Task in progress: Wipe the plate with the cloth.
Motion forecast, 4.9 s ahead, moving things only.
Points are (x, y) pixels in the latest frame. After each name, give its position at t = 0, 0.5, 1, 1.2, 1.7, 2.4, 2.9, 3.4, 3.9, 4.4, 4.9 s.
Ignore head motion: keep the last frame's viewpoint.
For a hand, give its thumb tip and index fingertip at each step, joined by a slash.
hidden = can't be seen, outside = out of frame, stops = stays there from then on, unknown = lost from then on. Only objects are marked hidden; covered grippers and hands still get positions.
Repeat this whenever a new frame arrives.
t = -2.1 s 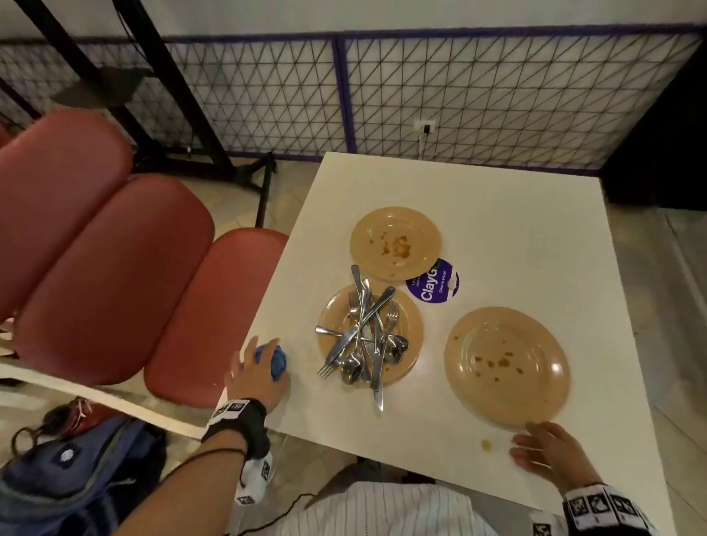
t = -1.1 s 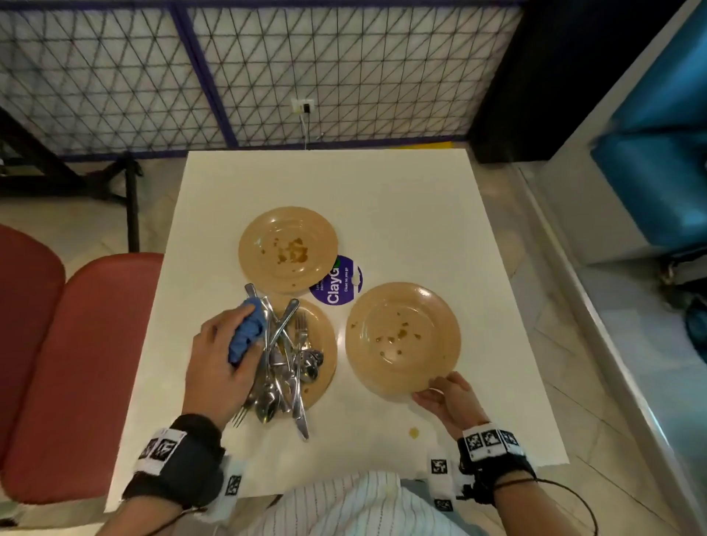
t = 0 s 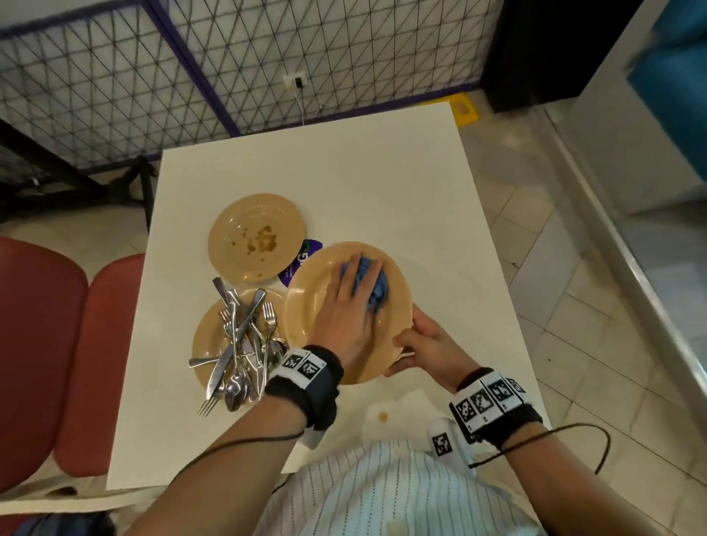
blue cloth: (368, 283) (317, 286) (333, 305) (351, 277) (334, 259) (349, 241) (332, 230) (253, 259) (360, 285) (391, 280) (409, 236)
large tan plate: (348, 313) (350, 319) (371, 297) (355, 296) (346, 299) (339, 280) (338, 289) (343, 298) hidden hidden hidden
left hand: (376, 301)/(376, 257) (314, 308)/(320, 264) (323, 331)/(339, 287) (351, 305)/(357, 257) (337, 289)/(339, 234) (361, 270)/(355, 216) (335, 254)/(329, 201) (253, 264)/(257, 238) (356, 312)/(372, 273) (381, 316)/(414, 279) (401, 272)/(435, 218)
right hand: (396, 341)/(380, 302) (400, 339)/(379, 303) (422, 319)/(400, 282) (406, 314)/(388, 283) (399, 321)/(375, 287) (393, 303)/(370, 268) (386, 305)/(359, 272) (404, 299)/(387, 273) unknown

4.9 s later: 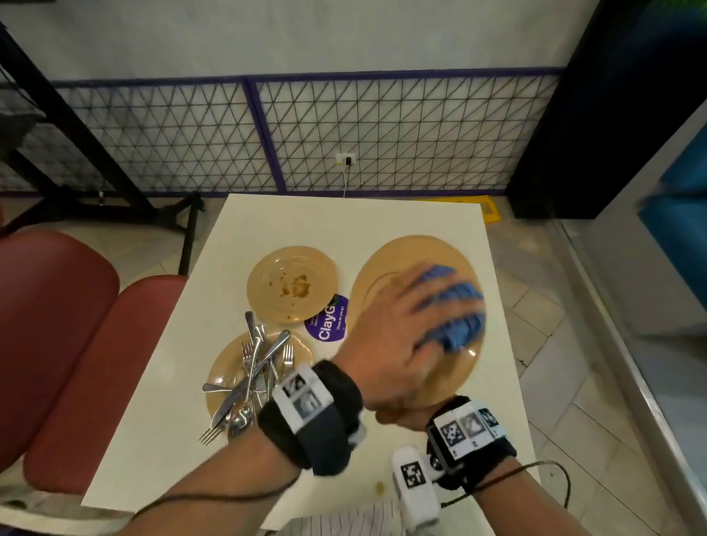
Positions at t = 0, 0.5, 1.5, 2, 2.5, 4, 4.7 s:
blue cloth: (451, 309) (377, 329) (309, 374) (277, 370) (188, 333) (287, 314) (293, 288)
large tan plate: hidden (421, 315) (442, 381) (441, 369) stops
tan plate: (292, 284) (292, 284) (292, 284) (292, 284) (292, 284) (317, 303) (317, 325)
left hand: (439, 338)/(474, 299) (373, 329)/(379, 309) (314, 356)/(314, 344) (277, 359)/(283, 345) (188, 326)/(196, 310) (274, 335)/(295, 317) (284, 313)/(293, 267)

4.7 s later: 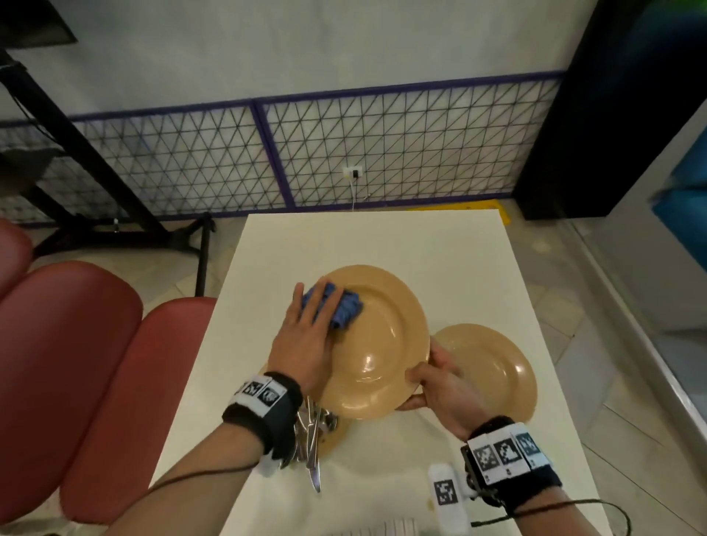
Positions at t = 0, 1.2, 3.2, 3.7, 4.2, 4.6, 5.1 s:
blue cloth: (336, 305) (375, 295) (334, 341) (330, 343) (325, 344) (255, 310) (246, 327)
tan plate: (362, 341) (386, 340) hidden hidden (357, 323) (344, 286) (356, 263)
left hand: (328, 331)/(336, 285) (392, 315)/(392, 271) (327, 365)/(344, 328) unknown
right hand: (405, 375)/(395, 337) (428, 378)/(413, 332) unknown

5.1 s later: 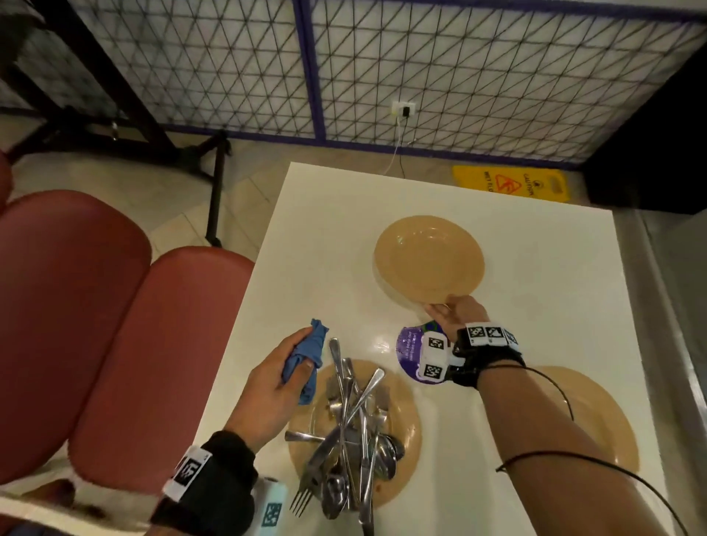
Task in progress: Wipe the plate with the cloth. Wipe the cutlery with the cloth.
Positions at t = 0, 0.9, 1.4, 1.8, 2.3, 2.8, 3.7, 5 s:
blue cloth: (306, 359) (276, 383) (269, 428) (255, 467) (278, 491) (343, 460) outside (314, 376)
tan plate: (429, 260) (424, 239) stops
steel spoon: (340, 455) (340, 455) (342, 452) (341, 443) (331, 445) (352, 513) (376, 494) (358, 460)
left hand: (308, 362)/(314, 328) (279, 385)/(283, 352) (280, 420)/(279, 384) (266, 450)/(266, 419) (277, 483)/(274, 448) (345, 447)/(337, 416) (394, 526)/(399, 495) (328, 379)/(320, 344)
right hand: (447, 277)/(435, 299) (357, 405)/(363, 425) (333, 488)/(350, 492) (344, 472)/(349, 481) (360, 490)/(357, 506) outside outside (363, 498)/(350, 497)

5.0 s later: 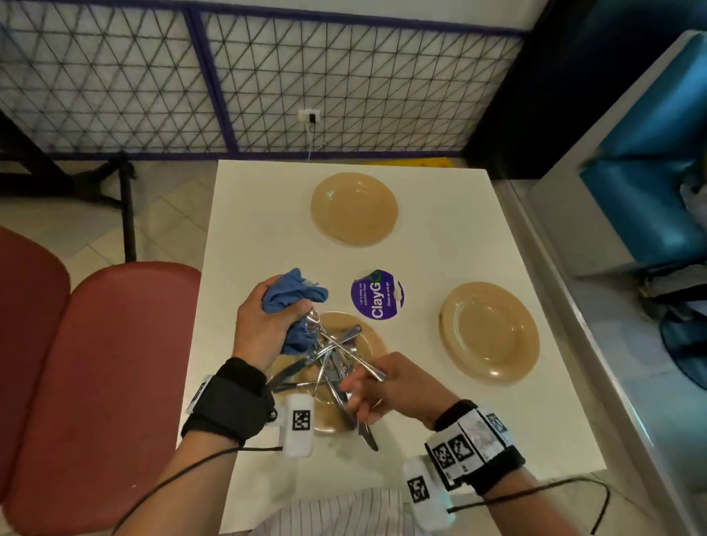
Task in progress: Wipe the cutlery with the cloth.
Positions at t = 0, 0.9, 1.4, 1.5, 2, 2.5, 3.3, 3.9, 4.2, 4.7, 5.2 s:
blue cloth: (294, 307) (357, 367) (394, 395) (382, 405) (317, 425) (276, 440) (222, 413) (236, 368) (327, 335) (359, 325) (388, 339)
steel spoon: (346, 350) (363, 346) (428, 350) (432, 351) (418, 396) (410, 405) stops
steel table knife: (315, 356) (315, 356) (315, 356) (315, 356) (315, 356) (315, 356) (306, 362) (321, 331) (342, 328) (413, 358) (411, 337)
left hand: (306, 306)/(293, 282) (370, 357)/(370, 351) (407, 387)/(401, 389) (394, 404)/(388, 408) (327, 447)/(326, 438) (286, 456)/(267, 425) (227, 410)/(230, 378) (233, 358)/(228, 345) (329, 324)/(324, 314) (364, 314)/(356, 307) (387, 326)/(382, 318)
right hand: (355, 383)/(345, 389) (381, 321)/(373, 334) (444, 316)/(436, 321) (456, 309)/(447, 313) (418, 358)/(412, 361) (407, 355)/(403, 345) (342, 351)/(328, 338) (356, 349)/(349, 338) (367, 354)/(358, 355) (407, 370)/(402, 379) (421, 376)/(414, 386)

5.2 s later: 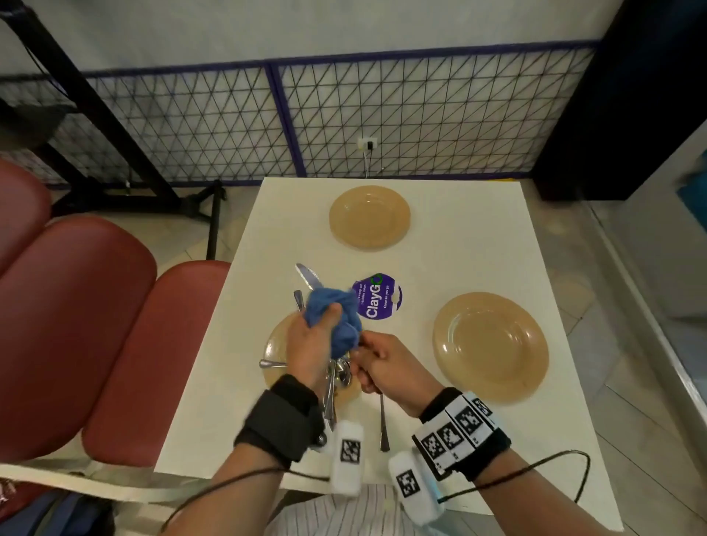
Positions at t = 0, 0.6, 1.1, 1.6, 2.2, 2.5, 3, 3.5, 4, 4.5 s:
blue cloth: (335, 318) (393, 342) (388, 363) (302, 376) (249, 367) (234, 357) (235, 342) (247, 336) (299, 316) (251, 305)
steel table knife: (331, 307) (385, 340) (401, 329) (409, 375) (399, 402) (401, 391) stops
steel fork: (331, 351) (331, 351) (331, 351) (331, 351) (331, 351) (331, 351) (320, 359) (314, 350) (284, 338) (311, 371)
left hand: (332, 305)/(333, 299) (397, 336)/(393, 323) (400, 355)/(396, 348) (315, 370)/(311, 350) (258, 358)/(257, 345) (246, 347)/(247, 335) (246, 335)/(248, 321) (252, 327)/(258, 312) (290, 306)/(290, 293) (247, 294)/(242, 283)
right hand: (357, 354)/(347, 361) (400, 297)/(396, 316) (423, 291)/(410, 304) (414, 340)/(410, 351) (394, 353)/(404, 355) (343, 369)/(343, 381) (329, 373)/(336, 381) (326, 365)/(321, 379) (296, 351)/(293, 361) (323, 376)/(323, 387)

